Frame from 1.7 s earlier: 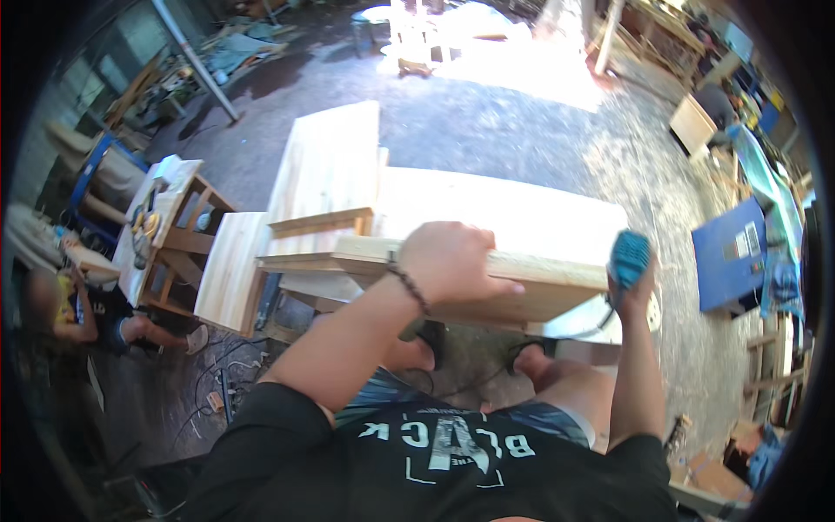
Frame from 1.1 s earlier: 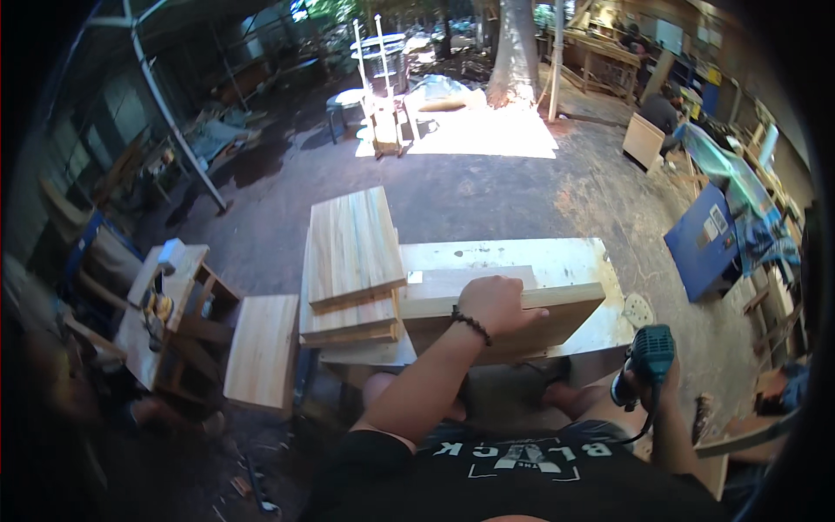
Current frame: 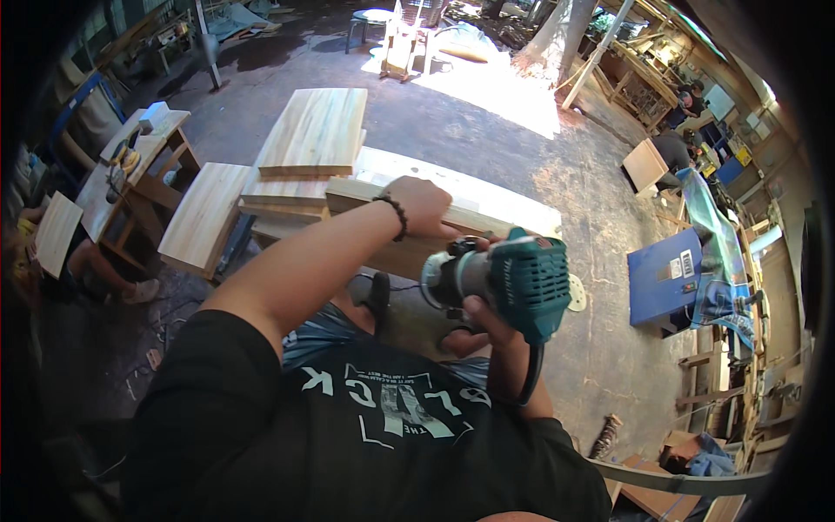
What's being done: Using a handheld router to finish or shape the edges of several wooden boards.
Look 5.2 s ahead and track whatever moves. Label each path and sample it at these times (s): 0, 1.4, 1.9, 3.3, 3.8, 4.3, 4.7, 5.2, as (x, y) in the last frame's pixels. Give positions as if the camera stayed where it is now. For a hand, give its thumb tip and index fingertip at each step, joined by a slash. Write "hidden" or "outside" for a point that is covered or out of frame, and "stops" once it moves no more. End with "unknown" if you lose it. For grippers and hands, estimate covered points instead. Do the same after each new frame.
teal and silver handheld router: (502, 281) (462, 294) (485, 318) (590, 318) (582, 271) (611, 244) (655, 258) (619, 222)
left hand: (455, 235)/(430, 214) (426, 198)/(417, 181) (464, 334)/(490, 279) (573, 378)/(624, 286) (615, 309)/(637, 235) (608, 257)/(616, 203) (442, 227)/(456, 189) (440, 226)/(438, 205)
right hand: (461, 304)/(490, 244) (434, 319)/(491, 242) (446, 337)/(509, 279) (539, 302)/(566, 279) (574, 256)/(594, 229) (614, 236)/(634, 205) (648, 266)/(656, 224) (597, 217)/(612, 196)

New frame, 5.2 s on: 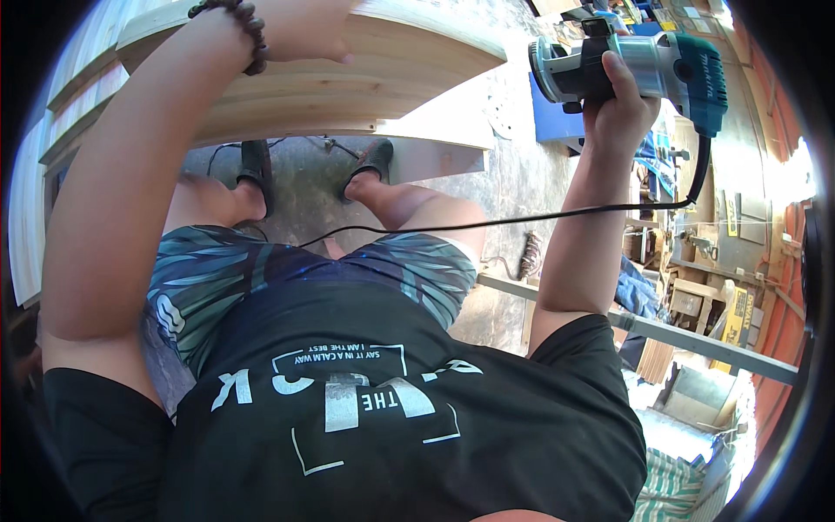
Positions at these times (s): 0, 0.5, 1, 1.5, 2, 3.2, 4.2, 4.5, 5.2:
teal and silver handheld router: (635, 72) (603, 62) (600, 61) (609, 65) (605, 68) (600, 51) (605, 35) (647, 96) (606, 60)
thick light wooden board: (313, 72) (321, 66) (378, 35) (383, 44) (384, 56) (379, 65) (391, 59) (395, 54) (383, 55)
left hand: (340, 45)/(330, 14) (333, 41)/(329, 16) (326, 46)/(318, 17) (318, 70)/(309, 31) (320, 76)/(328, 29) (314, 78)/(325, 30) (326, 76)/(329, 31) (319, 75)/(322, 29) (321, 71)/(324, 29)
right hand: (609, 55)/(624, 36) (568, 53)/(594, 29) (553, 61)/(581, 32) (561, 90)/(596, 34) (576, 89)/(611, 40) (571, 74)/(604, 28) (633, 29)/outside (676, 109)/(674, 72) (555, 82)/(605, 26)

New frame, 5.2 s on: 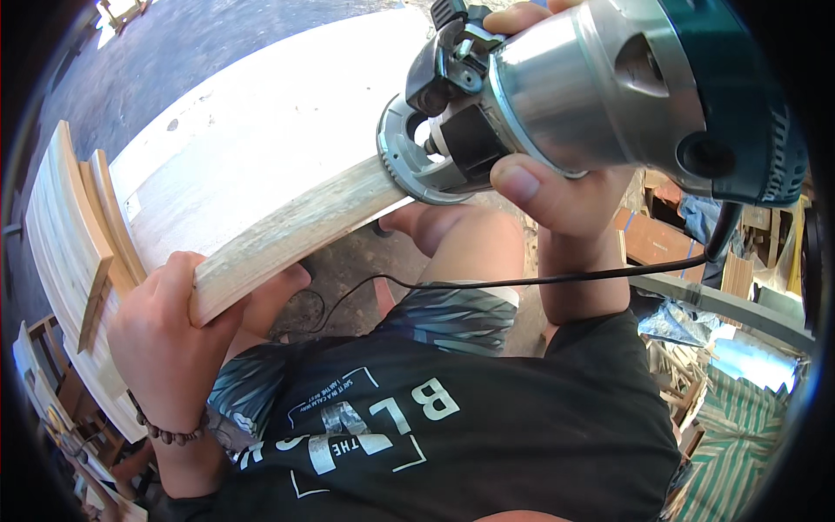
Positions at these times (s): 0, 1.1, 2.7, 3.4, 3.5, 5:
teal and silver handheld router: (581, 94) (520, 70) (666, 266) (663, 341) (662, 340) (664, 355)
thick light wooden board: (261, 254) (261, 264) (261, 252) (277, 296) (278, 298) (194, 283)
left hand: (229, 294)/(195, 273) (223, 297)/(200, 280) (230, 291)/(193, 268) (380, 197)/(414, 153) (389, 202)/(427, 165) (132, 191)/(141, 181)
right hand: (479, 200)/outside (491, 204)/outside (616, 333)/(719, 163) (633, 363)/(686, 288) (634, 364)/(686, 289) (625, 382)/(701, 292)

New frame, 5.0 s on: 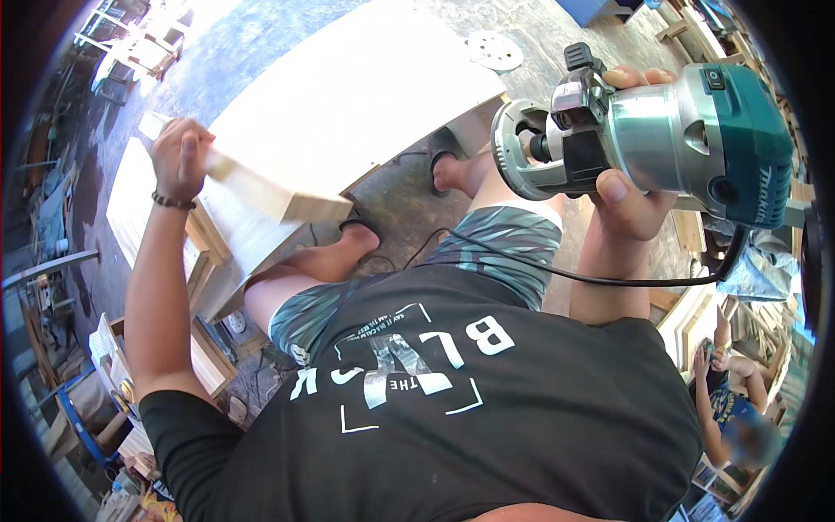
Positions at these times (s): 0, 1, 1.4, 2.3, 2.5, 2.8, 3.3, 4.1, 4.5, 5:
teal and silver handheld router: (648, 141) (671, 74) (687, 76) (639, 55) (631, 47) (627, 34) (624, 41) (622, 54) (626, 50) (663, 109)
thick light wooden board: (245, 196) (314, 201) (345, 223) (360, 240) (364, 238) (357, 234) (353, 241) (361, 236) (364, 235) (365, 227)
left hand: (201, 127)/(208, 137) (338, 202)/(284, 190) (356, 248)/(318, 223) (343, 257)/(324, 242) (340, 257)/(328, 231) (341, 259)/(327, 230) (342, 251)/(321, 241) (348, 252)/(327, 224) (350, 255)/(328, 223) (382, 241)/(323, 225)
right hand: (603, 174)/(656, 66) (619, 126)/outside (603, 176)/outside (605, 168)/outside (576, 153)/outside (555, 184)/outside (576, 203)/outside (581, 133)/outside (586, 131)/outside (604, 201)/outside

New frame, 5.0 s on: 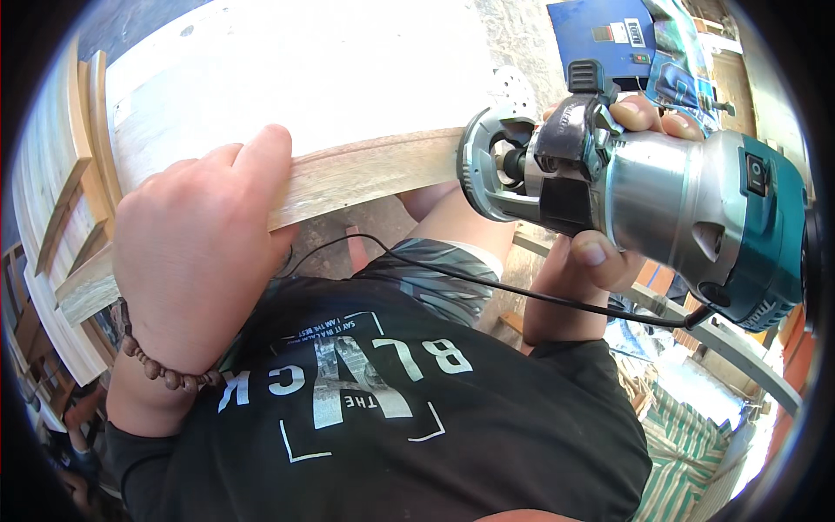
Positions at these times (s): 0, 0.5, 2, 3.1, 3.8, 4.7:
teal and silver handheld router: (642, 193) (637, 218) (686, 132) (624, 259) (787, 253) hidden
thick light wooden board: (298, 189) (295, 184) (317, 180) (359, 120) (159, 130) (172, 110)
left hand: (307, 210)/(254, 175) (309, 207)/(251, 168) (287, 203)/(272, 169) (428, 12)/outside unknown
right hand: (569, 242)/(673, 105) (542, 296)/(670, 137) (710, 152)/(733, 101) (627, 269)/(654, 234) unknown

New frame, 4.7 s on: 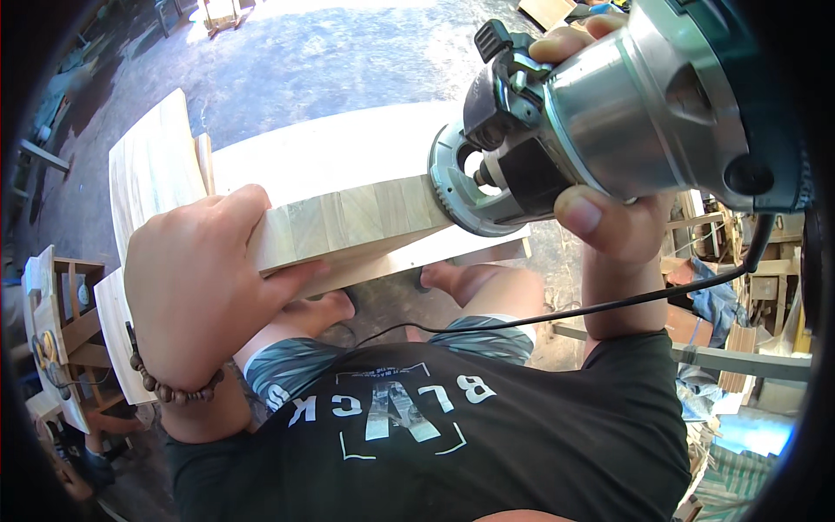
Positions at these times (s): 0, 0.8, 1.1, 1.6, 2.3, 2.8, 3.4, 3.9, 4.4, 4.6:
teal and silver handheld router: (613, 117) (595, 103) (592, 101) (591, 117) (609, 167) (600, 135) (620, 66) (624, 264) (610, 298) (611, 303)
thick light wooden board: (333, 228) (326, 239) (325, 239) (324, 237) (331, 227) (329, 230) (342, 232) (359, 247) (382, 260) (378, 259)
left hand: (302, 271)/(248, 241) (301, 276)/(252, 247) (303, 276)/(251, 248) (310, 274)/(248, 252) (295, 258)/(249, 234) (302, 266)/(252, 239) (304, 260)/(249, 236) (366, 217)/(348, 160) (420, 177)/(417, 103) (404, 190)/(392, 132)
right hand: (547, 216)/(582, 19) (544, 263)/(553, 10) (539, 254)/(554, 9) (538, 227)/(566, 18) (524, 335)/(601, 43) (535, 339)/(579, 32) (600, 52)/(587, 3) (598, 273)/(628, 221) (588, 306)/(615, 266) (591, 310)/(618, 273)

